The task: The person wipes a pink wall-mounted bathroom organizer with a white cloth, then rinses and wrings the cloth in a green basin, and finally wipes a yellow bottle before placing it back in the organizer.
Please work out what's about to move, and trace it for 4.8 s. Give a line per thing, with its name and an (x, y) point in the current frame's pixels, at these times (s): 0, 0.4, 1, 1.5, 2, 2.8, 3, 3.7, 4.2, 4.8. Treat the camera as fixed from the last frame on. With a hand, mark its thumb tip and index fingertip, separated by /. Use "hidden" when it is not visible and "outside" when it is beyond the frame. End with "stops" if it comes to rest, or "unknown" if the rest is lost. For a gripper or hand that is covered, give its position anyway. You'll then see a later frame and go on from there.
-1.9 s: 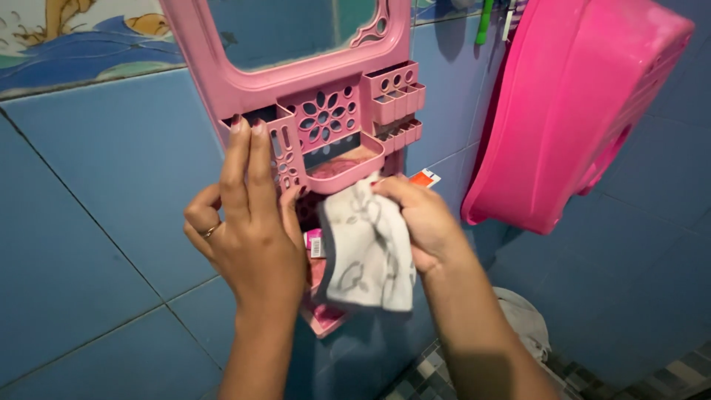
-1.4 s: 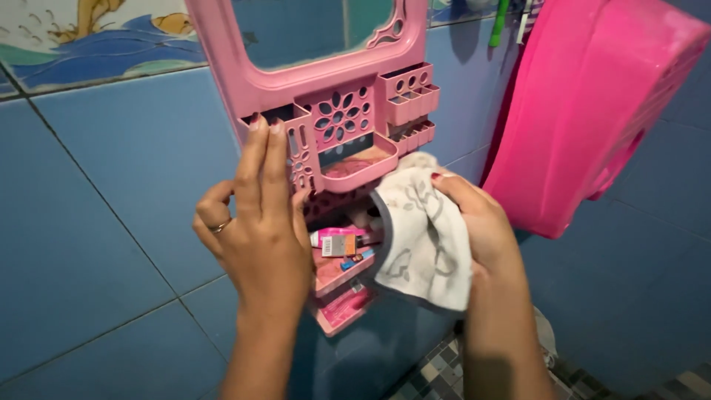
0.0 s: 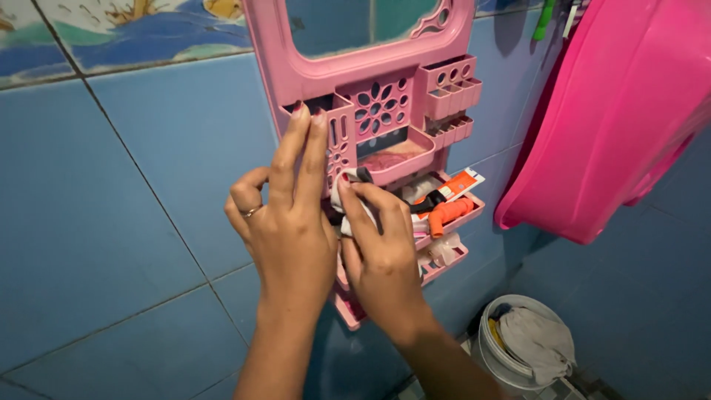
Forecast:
white cloth with gray pattern and dark trim: (349, 198) (346, 171) (340, 165) (416, 260) (478, 302) (434, 309) (428, 308) (417, 270) (387, 282) (426, 342)
left hand: (311, 177)/(319, 123) (313, 175)/(317, 123) (301, 186)/(315, 121) (299, 205)/(321, 123) (447, 304)/(397, 233) (379, 281)/(377, 264) (354, 272)/(357, 257) (343, 260)/(346, 247) (305, 247)/(302, 233) (396, 262)/(391, 241)
right hand: (356, 221)/(343, 185) (358, 180)/(346, 138) (351, 210)/(340, 164) (435, 248)/(440, 214) (510, 251)/(487, 224) (515, 269)/(507, 236) (526, 351)/(498, 250) (504, 261)/(495, 250) (493, 286)/(487, 267) (467, 335)/(449, 297)

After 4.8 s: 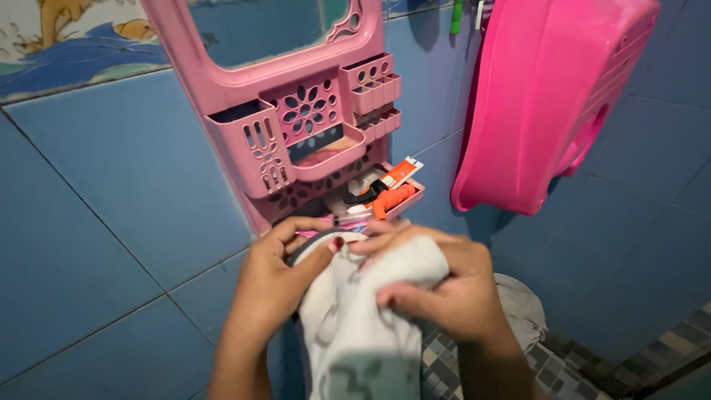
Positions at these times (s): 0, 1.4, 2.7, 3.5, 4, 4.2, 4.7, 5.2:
white cloth with gray pattern and dark trim: (361, 311) (352, 285) (470, 177) (382, 58) (358, 45) (379, 38) (335, 48) (355, 39)
left hand: (335, 247)/(331, 229) (315, 257)/(311, 240) (279, 248)/(273, 225) (284, 196)/(259, 142) (257, 219)/(261, 143) (256, 216)/(261, 143) (259, 215)/(267, 141) (262, 221)/(265, 143)
right hand: (379, 293)/(370, 266) (386, 239)/(391, 197) (456, 199)/(495, 154) (400, 97)/(370, 46) (373, 74)/(341, 43) (381, 58)/(360, 32) (340, 70)/(314, 42) (377, 57)/(342, 37)

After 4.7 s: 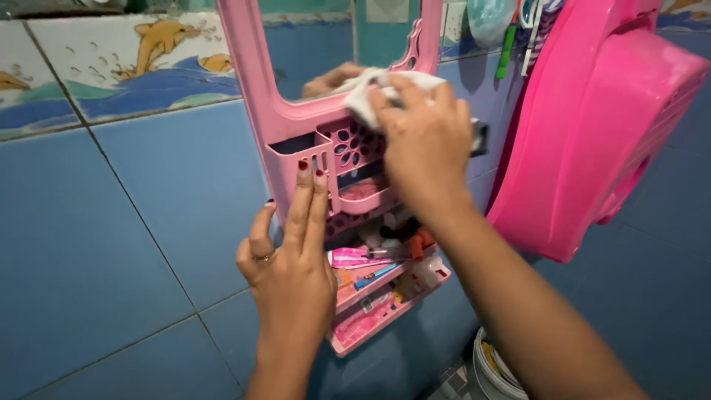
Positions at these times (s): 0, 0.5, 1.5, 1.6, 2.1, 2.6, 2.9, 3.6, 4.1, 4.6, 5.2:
white cloth with gray pattern and dark trim: (389, 94) (408, 87) (319, 82) (298, 50) (321, 90) (312, 94) (353, 94) (348, 96) (296, 95) (274, 83) (304, 83)
left hand: (302, 251)/(320, 180) (303, 257)/(317, 182) (298, 258)/(313, 185) (294, 250)/(312, 185) (294, 258)/(311, 184) (301, 256)/(311, 187) (302, 251)/(310, 186) (298, 250)/(314, 187) (296, 256)/(317, 191) (284, 259)/(316, 189) (288, 260)/(317, 189)
right hand: (392, 115)/(369, 88) (428, 105)/(395, 83) (371, 85)/(291, 45) (362, 70)/(275, 21) (325, 106)/(306, 111) (322, 107)/(295, 109) (367, 101)/(336, 102) (356, 107)/(328, 109) (335, 120)/(292, 145) (277, 116)/(239, 128) (354, 100)/(287, 139)

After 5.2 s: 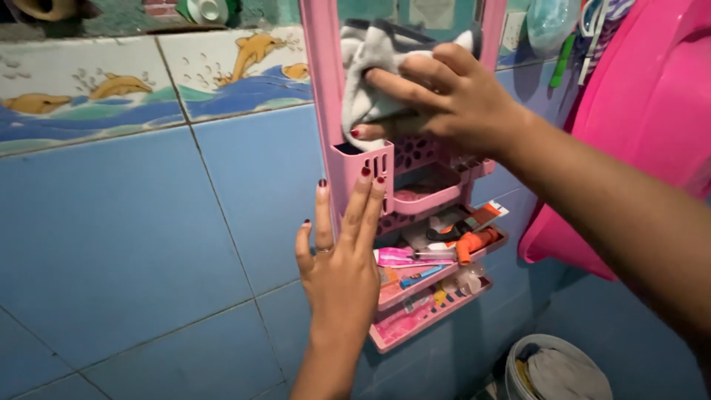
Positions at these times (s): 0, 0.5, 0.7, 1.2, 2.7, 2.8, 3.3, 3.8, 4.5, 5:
white cloth with gray pattern and dark trim: (375, 84) (548, 26) (570, 13) (504, 102) (489, 163) (474, 166) (495, 143) (503, 126) (479, 142) (482, 129)
left hand: (344, 249)/(378, 184) (354, 253)/(380, 186) (356, 251)/(378, 185) (360, 247)/(381, 187) (385, 250)/(386, 205) (384, 245)/(384, 204) (380, 245)/(383, 205) (374, 249)/(383, 206) (380, 248)/(384, 209) (374, 251)/(385, 209)
right hand: (420, 101)/(357, 136) (569, 67)/(530, 9) (575, 71)/(562, 3) (522, 123)/(496, 99) (473, 193)/(480, 136) (455, 191)/(461, 145) (491, 179)/(489, 133) (514, 161)/(494, 129) (456, 154)/(451, 130) (502, 148)/(471, 121)

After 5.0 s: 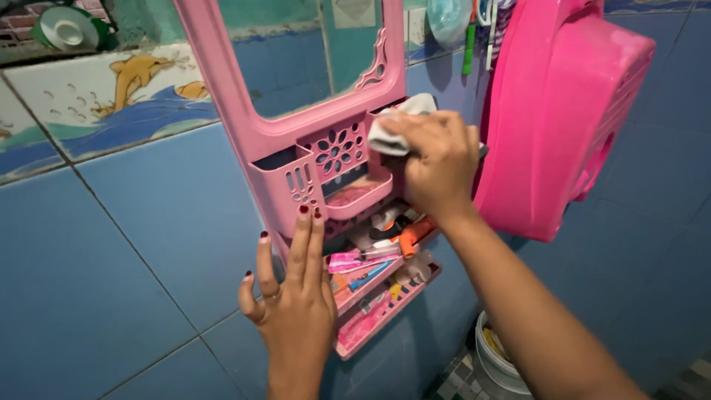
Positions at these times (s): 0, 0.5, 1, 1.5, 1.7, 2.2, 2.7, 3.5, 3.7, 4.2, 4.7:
white cloth with gray pattern and dark trim: (400, 124) (451, 101) (401, 113) (415, 113) (436, 117) (431, 135) (424, 157) (388, 118) (392, 121) (399, 120) (419, 124)
right hand: (421, 141)/(388, 118) (462, 114)/(451, 78) (412, 131)/(384, 126) (438, 130)/(407, 119) (459, 133)/(439, 113) (433, 150)/(422, 139) (431, 190)/(418, 174) (383, 139)/(368, 130) (395, 150)/(380, 160) (407, 145)/(368, 137) (439, 144)/(419, 98)

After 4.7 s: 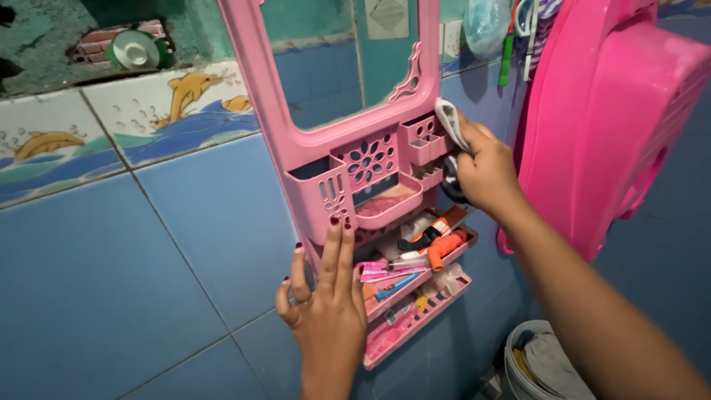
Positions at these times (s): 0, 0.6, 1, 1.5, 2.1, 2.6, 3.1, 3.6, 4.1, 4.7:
white cloth with gray pattern and dark trim: (451, 136) (466, 193) (412, 206) (391, 234) (395, 229) (407, 216) (385, 235) (408, 216) (399, 229) (397, 239)
right hand: (471, 156)/(451, 110) (488, 204)/(463, 157) (423, 253)/(399, 197) (397, 275)/(362, 230) (398, 272)/(374, 217) (417, 265)/(392, 202) (389, 280)/(363, 228) (415, 269)/(393, 203) (405, 280)/(375, 217) (398, 288)/(379, 225)

